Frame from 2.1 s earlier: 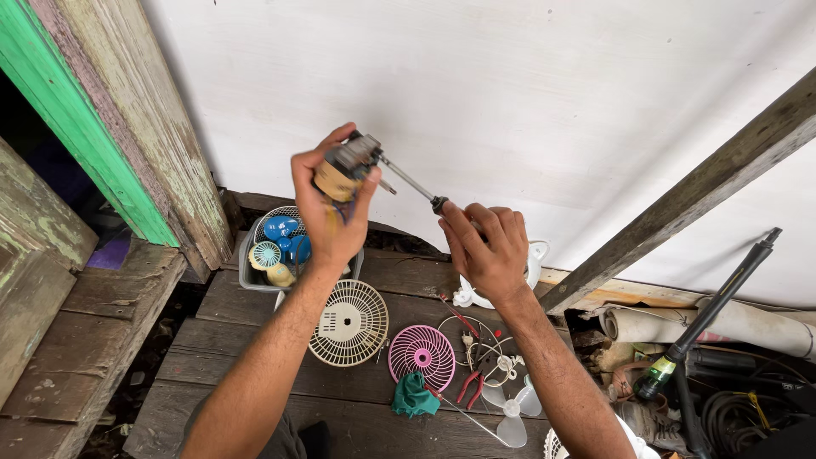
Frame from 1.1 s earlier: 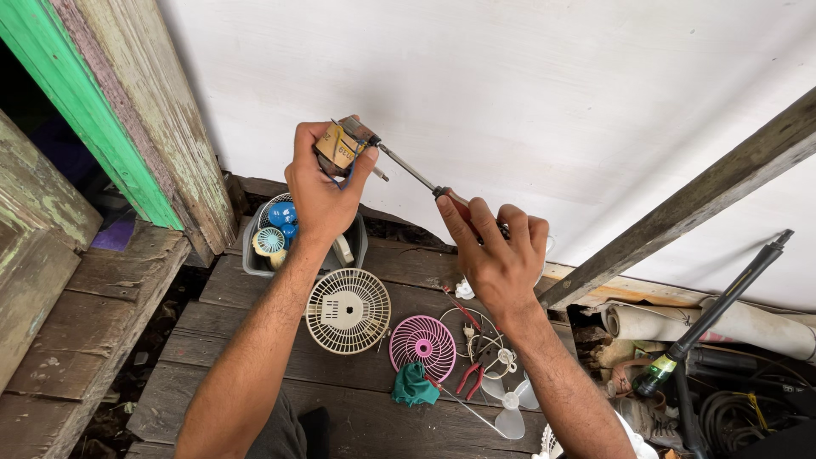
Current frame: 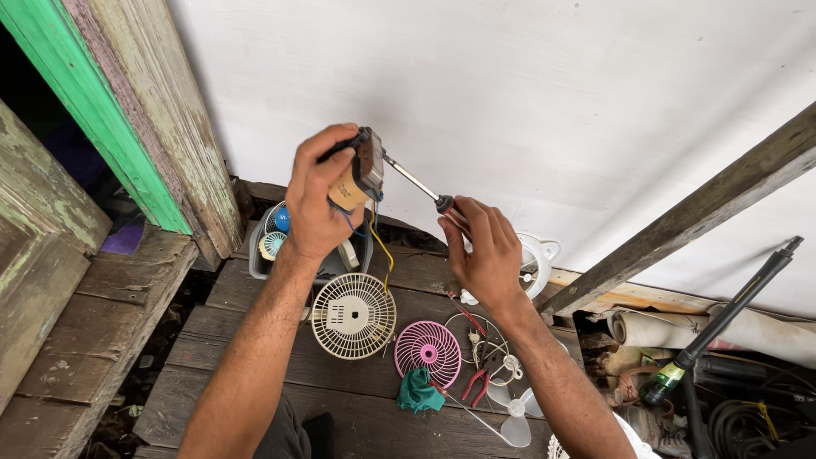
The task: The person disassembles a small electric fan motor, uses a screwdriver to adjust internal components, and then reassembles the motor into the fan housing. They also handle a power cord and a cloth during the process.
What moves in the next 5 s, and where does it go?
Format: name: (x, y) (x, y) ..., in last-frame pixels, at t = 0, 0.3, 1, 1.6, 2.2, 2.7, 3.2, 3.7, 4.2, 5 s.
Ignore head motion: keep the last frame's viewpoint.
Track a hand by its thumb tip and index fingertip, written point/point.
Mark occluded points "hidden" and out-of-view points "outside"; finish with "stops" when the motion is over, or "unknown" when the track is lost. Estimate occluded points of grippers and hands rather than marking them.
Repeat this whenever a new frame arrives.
small electric fan motor: (358, 171) (366, 180) (369, 188) (357, 187) (356, 172) (379, 199) (447, 226) (476, 271) (471, 274) (483, 278)
screwdriver with striped handle: (442, 203) (446, 207) (440, 229) (424, 224) (444, 244) (472, 208) (511, 244) (539, 287) (604, 300) (676, 314)
left hand: (375, 170)/(352, 150) (377, 182)/(357, 159) (386, 194)/(364, 174) (368, 193)/(350, 171) (381, 178)/(352, 155) (386, 175)/(386, 187) (447, 195)/(455, 215) (469, 233)/(486, 271) (472, 263)/(482, 267) (485, 268)/(494, 270)
right hand: (444, 219)/(460, 201) (444, 220)/(462, 203) (437, 249)/(444, 226) (437, 224)/(418, 232) (435, 258)/(439, 268) (464, 207)/(445, 215) (462, 249)/(491, 249) (483, 290)/(519, 292) (614, 284)/(601, 296) (715, 307)/(674, 306)

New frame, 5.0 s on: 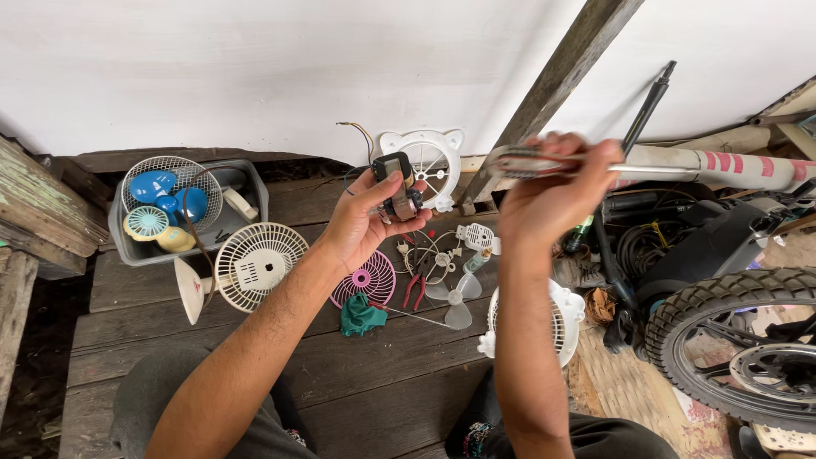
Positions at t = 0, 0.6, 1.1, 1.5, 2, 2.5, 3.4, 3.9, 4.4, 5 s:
small electric fan motor: (396, 186) (401, 183) (407, 186) (430, 183) (469, 189) (472, 183) (426, 150) (414, 150) stops
screwdriver with striped handle: (580, 166) (589, 165) (500, 176) (477, 195) (517, 194) (530, 189) (515, 196) (498, 194) (497, 190) (479, 176)
left hand: (395, 175)/(406, 176) (404, 169)/(411, 172) (416, 173)/(408, 174) (436, 172)/(424, 173) (456, 179)/(453, 184) (481, 210)/(478, 193) (451, 176)/(432, 138) (440, 176)/(421, 157) (440, 172)/(421, 155) (439, 170)/(419, 146)
right hand: (611, 148)/(577, 159) (614, 149)/(589, 153) (493, 155)/(492, 155) (435, 209)/(450, 188) (482, 189)/(483, 191) (499, 179)/(498, 193) (507, 212)/(505, 173) (496, 211)/(490, 173) (496, 208)/(491, 173) (506, 210)/(487, 168)

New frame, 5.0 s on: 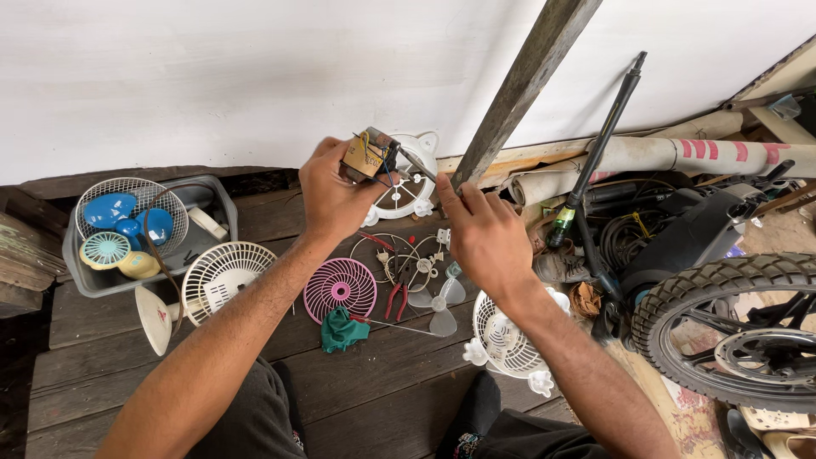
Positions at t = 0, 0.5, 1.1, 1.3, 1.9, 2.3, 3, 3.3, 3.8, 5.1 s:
small electric fan motor: (370, 154) (365, 157) (354, 153) (349, 159) (348, 156) (345, 163) (346, 164) (343, 158) (350, 172) (336, 153)
screwdriver with striped handle: (436, 180) (455, 211) (431, 186) (434, 209) (405, 170) (410, 190) (407, 172) (393, 158) (441, 215) (434, 135)
left hand: (397, 177)/(375, 153) (391, 178)/(374, 125) (384, 170)/(357, 118) (377, 174)/(353, 121) (364, 170)/(348, 117) (365, 176)/(348, 125) (367, 171)/(346, 122) (369, 170)/(340, 118) (372, 179)/(349, 126) (332, 146)/(359, 149)
right hand: (466, 213)/(444, 172) (465, 202)/(438, 186) (431, 207)/(442, 195) (429, 221)/(431, 211) (423, 199)/(412, 168) (416, 202)/(408, 183) (411, 183)/(410, 165) (416, 187)/(401, 151) (419, 178)/(413, 189) (429, 114)/(416, 118)

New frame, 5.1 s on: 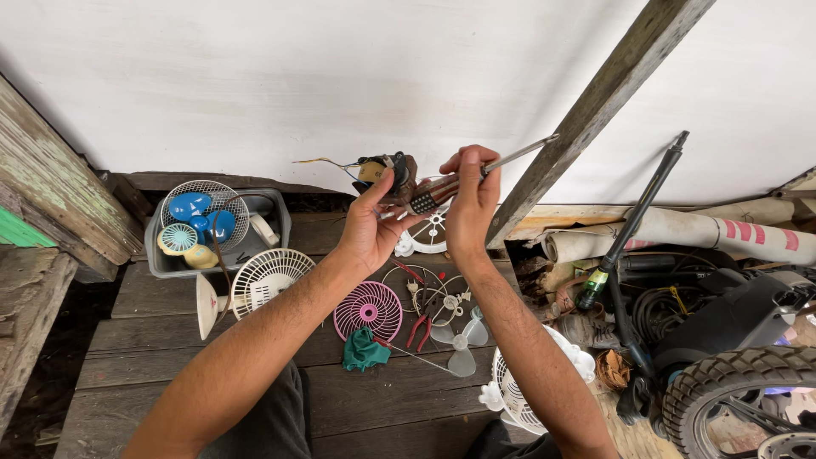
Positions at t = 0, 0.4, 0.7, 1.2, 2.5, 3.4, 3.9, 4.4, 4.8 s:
small electric fan motor: (386, 177) (357, 165) (354, 167) (350, 162) (325, 159) (326, 169) (335, 178) (339, 183) (330, 167)
screwdriver with striped handle: (477, 172) (448, 168) (480, 166) (449, 162) (406, 190) (403, 190) (418, 210) (420, 217) (412, 207)
left hand: (384, 171)/(407, 176) (356, 158)/(376, 165) (362, 155)/(366, 170) (356, 154)/(362, 168) (355, 175)/(335, 149) (355, 184)/(334, 142) (360, 194)/(342, 147) (362, 200)/(348, 152) (341, 167)/(339, 163)
right hand: (475, 153)/(462, 155) (420, 179)/(430, 163) (447, 166)/(469, 140) (417, 168)/(433, 143) (414, 207)/(412, 180) (424, 203)/(415, 178) (426, 216)/(422, 195) (428, 216)/(419, 199) (416, 216)/(408, 211)

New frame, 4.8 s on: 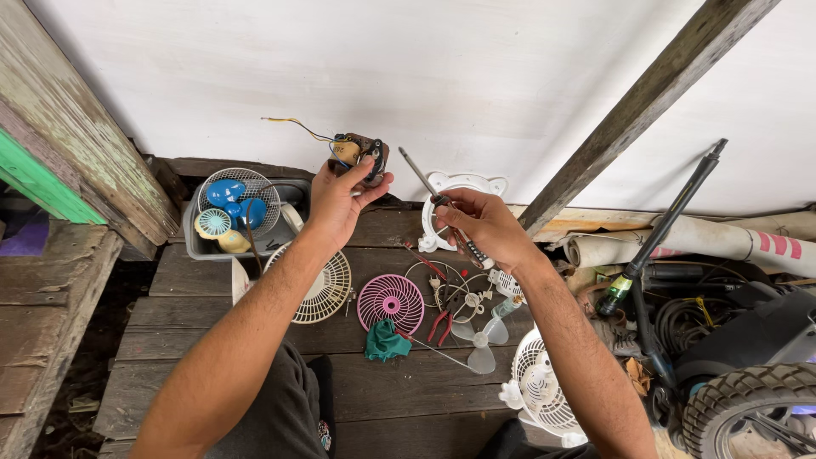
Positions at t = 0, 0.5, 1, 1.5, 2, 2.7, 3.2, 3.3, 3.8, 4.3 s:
small electric fan motor: (358, 158) (378, 202) (397, 211) (399, 232) (378, 250) (375, 248) (378, 251) (376, 249) stops
screwdriver with striped handle: (440, 201) (446, 236) (450, 270) (431, 299) (424, 288) (415, 279) (418, 282) (418, 290) stops
left hand: (369, 158)/(367, 155) (388, 194)/(383, 194) (401, 206)/(394, 202) (401, 227)/(398, 227) (379, 247)/(377, 248) (375, 247)/(373, 249) (379, 253)/(370, 253) (379, 254)/(369, 255) (397, 272)/(387, 261) (425, 282)/(422, 278)
right hand: (441, 211)/(433, 206) (439, 241)/(437, 237) (444, 275)/(448, 268) (421, 296)/(429, 289) (420, 292)/(423, 284) (412, 290)/(417, 280) (413, 289)/(422, 278) (421, 284)/(429, 278) (442, 282)/(441, 279) (438, 281)/(438, 282)

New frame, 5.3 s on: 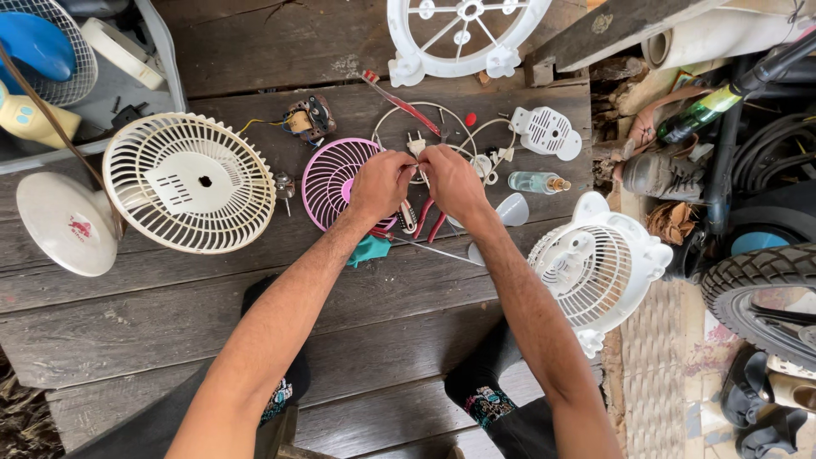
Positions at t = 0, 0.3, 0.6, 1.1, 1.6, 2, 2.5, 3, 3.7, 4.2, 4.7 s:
red toothbrush: (404, 106) (398, 106) (397, 106) (425, 119) (492, 202) (563, 234) (600, 255) (621, 284) (626, 321) (641, 319) (616, 319)
left hand: (413, 171)/(413, 164) (383, 160)/(387, 154) (371, 162)/(372, 157) (388, 169)/(382, 162) (437, 183)/(441, 177) (489, 204)/(499, 196) (534, 235)/(549, 225) (559, 274)/(579, 262) (551, 316)/(564, 305) (567, 328)/(573, 319) (553, 333)/(564, 323)
right hand: (424, 166)/(424, 161) (420, 141)/(422, 125) (422, 140)/(416, 117) (433, 137)/(432, 123) (488, 211)/(492, 197) (561, 248)/(558, 229) (605, 264)/(602, 251) (623, 298)/(622, 278) (632, 347)/(635, 318) (652, 341)/(645, 316) (623, 341)/(628, 322)

